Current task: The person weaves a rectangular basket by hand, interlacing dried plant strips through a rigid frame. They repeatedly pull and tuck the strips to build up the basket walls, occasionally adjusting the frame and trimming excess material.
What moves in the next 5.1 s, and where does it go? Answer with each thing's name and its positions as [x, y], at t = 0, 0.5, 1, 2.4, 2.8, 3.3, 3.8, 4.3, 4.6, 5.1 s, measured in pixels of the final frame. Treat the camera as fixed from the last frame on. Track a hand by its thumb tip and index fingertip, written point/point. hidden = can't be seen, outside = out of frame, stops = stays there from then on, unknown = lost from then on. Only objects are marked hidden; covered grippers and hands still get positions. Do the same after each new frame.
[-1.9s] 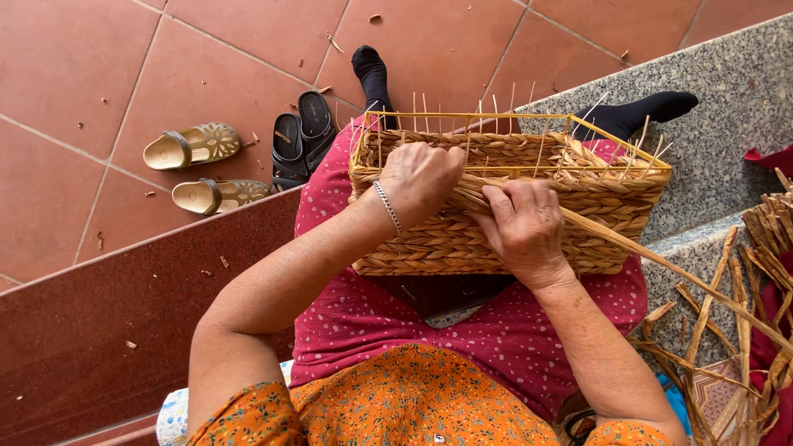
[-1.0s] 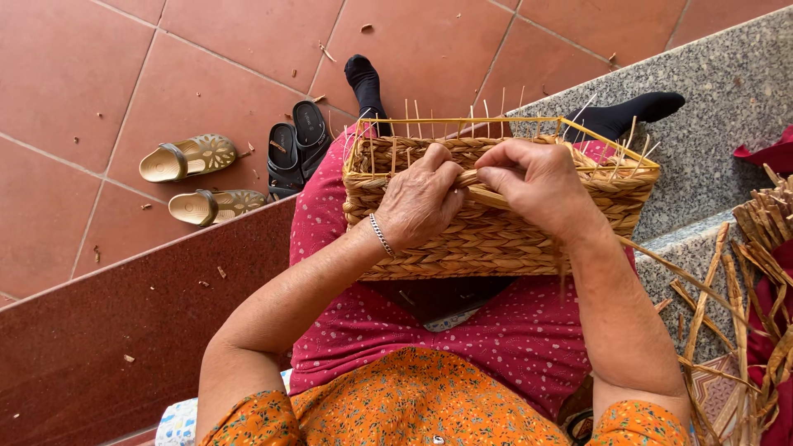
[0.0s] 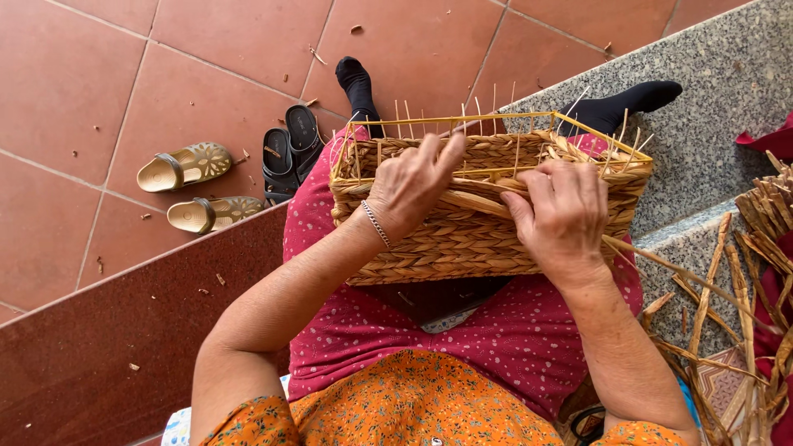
rectangular woven basket with yellow frame: [486, 201] [484, 200] [486, 203] [477, 205] [482, 205] [475, 206] [472, 210] [473, 213] [470, 214] [475, 220]
long dried plant strip: [619, 245] [619, 277] [634, 224] [610, 215] [608, 237] [613, 238] [611, 230] [620, 236] [622, 240] [622, 251]
pair of short dried plant strips: [496, 188] [602, 246] [491, 173] [481, 204] [484, 213] [540, 244] [537, 188] [509, 152] [493, 131] [476, 176]
left hand: [440, 159]/[446, 142] [449, 182]/[449, 172] [469, 198]/[455, 185] [445, 173]/[441, 173] [457, 179]/[458, 172] [454, 189]/[459, 184] [457, 189]/[462, 181] [455, 206]/[466, 204] [454, 187]/[464, 180] [452, 209]/[474, 204]
right hand: [500, 197]/[521, 191] [490, 222]/[507, 216] [493, 167]/[503, 160] [475, 217]/[503, 195] [503, 218]/[503, 202] [524, 210]/[494, 186] [487, 193]/[486, 184] [477, 201]/[490, 187] [473, 203]/[484, 197] [451, 234]/[472, 208]

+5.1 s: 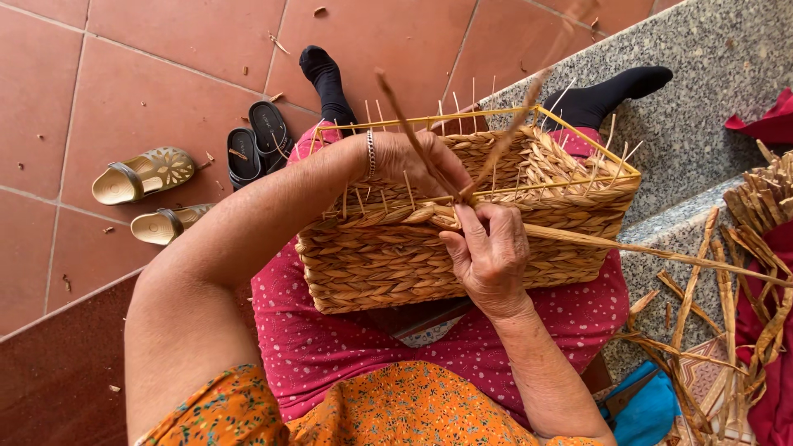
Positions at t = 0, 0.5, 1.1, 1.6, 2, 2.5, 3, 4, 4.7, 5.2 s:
rectangular woven basket with yellow frame: [465, 213] [469, 208] [472, 213] [469, 211] [472, 212] [467, 213] [474, 211] [453, 207] [451, 203] [435, 203]
long dried plant strip: [613, 245] [617, 239] [617, 251] [616, 251] [617, 251] [615, 253] [611, 261] [580, 235] [580, 235] [571, 229]
pair of short dried plant strips: [465, 167] [457, 160] [486, 241] [461, 203] [428, 145] [488, 156] [530, 155] [556, 164] [512, 148] [475, 245]
left hand: [443, 202]/[465, 195] [445, 201]/[457, 200] [447, 194]/[475, 195] [440, 172]/[462, 166] [412, 101]/[412, 108] [465, 188]/[450, 198] [486, 189]/[482, 185] [470, 183]/[469, 175] [462, 142]/[462, 140] [403, 200]/[405, 175]
right hand: [439, 230]/[460, 202] [450, 235]/[478, 210] [459, 224]/[473, 210] [462, 224]/[479, 213] [456, 220]/[471, 209] [450, 227]/[451, 206] [454, 230]/[451, 217] [479, 249]/[481, 242] [497, 225]/[500, 220] [445, 159]/[448, 151]

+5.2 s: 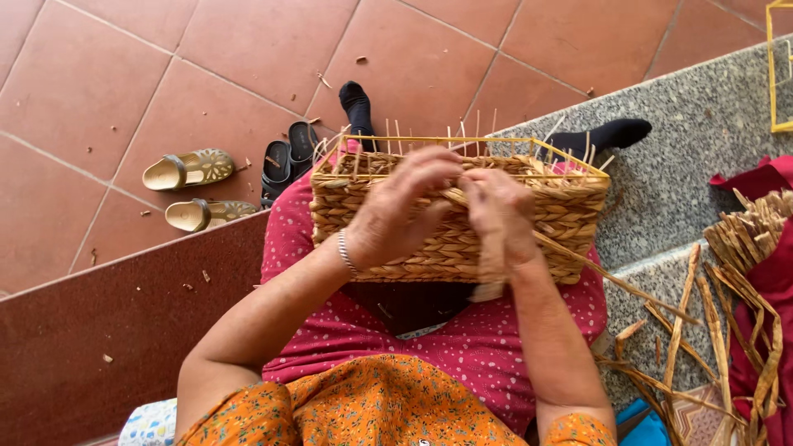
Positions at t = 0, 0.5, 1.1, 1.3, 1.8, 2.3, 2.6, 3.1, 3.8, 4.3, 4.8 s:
rectangular woven basket with yellow frame: [456, 213] [462, 210] [461, 211] [463, 210] [451, 208] [465, 208] [431, 209] [388, 199] [451, 201] [470, 203] [470, 203]
long dried plant strip: [576, 258] [544, 254] [544, 254] [544, 254] [544, 254] [544, 254] [544, 254] [544, 254] [544, 254] [590, 305] [487, 216]
pair of short dried plant strips: [492, 242] [525, 188] [563, 189] [563, 206] [564, 205] [607, 232] [584, 232] [596, 219] [596, 219] [600, 217] [593, 216]
brown dried plant strip: hidden hidden hidden hidden hidden hidden hidden [677, 315] [745, 276] [612, 229] [604, 235]
left hand: [431, 201]/[437, 176] [420, 187]/[409, 147] [411, 167]/[407, 142] [309, 180]/[289, 156] [333, 213]/[314, 188] [341, 185]/[320, 156] [320, 162]/[313, 145] [291, 162]/[288, 157] [347, 165]/[338, 142] [457, 210]/[477, 193] [462, 196]/[478, 183]
right hand: [467, 182]/[470, 175] [493, 182]/[507, 188] [520, 180]/[524, 184] [547, 195]/[555, 197] [547, 194]/[583, 174] [572, 218]/[585, 209] [544, 221]/[568, 210] [641, 247]/[638, 243] [741, 261]/[741, 258] [506, 191]/[517, 192] [490, 200]/[507, 190]

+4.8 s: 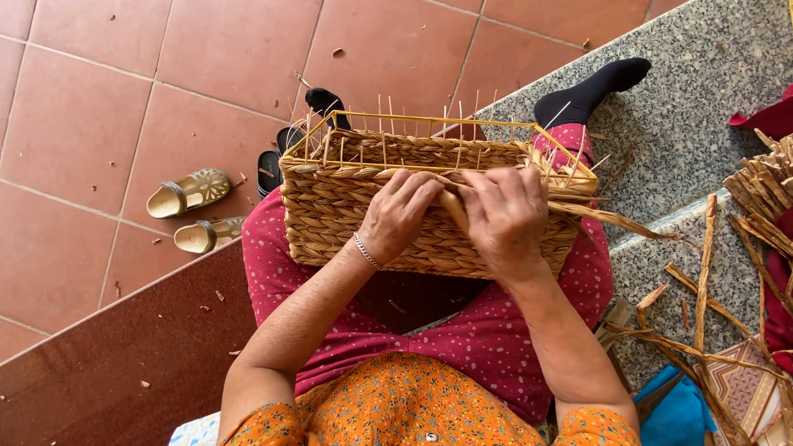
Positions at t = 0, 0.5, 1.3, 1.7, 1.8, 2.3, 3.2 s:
long dried plant strip: [456, 211] [636, 233] [624, 221] [618, 227] [613, 235] [615, 252] [620, 270]
pair of short dried plant strips: [558, 198] [526, 202] [485, 207] [491, 203] [489, 203] [487, 209] [495, 204]
brown dried plant strip: [582, 212] [587, 233] [594, 266] [594, 262] [591, 251] [615, 284] [613, 300]
left hand: [426, 194]/[439, 179] [447, 198]/[459, 166] [444, 177]/[446, 176] [450, 172]/[461, 152] [458, 173]/[465, 161] [472, 213]/[476, 189] [466, 174]/[483, 152]
right hand: [453, 196]/[468, 183] [496, 189]/[505, 185] [488, 196]/[513, 199] [495, 217]/[505, 196] [498, 210]/[500, 195] [486, 195]/[490, 182] [499, 203]/[515, 193]

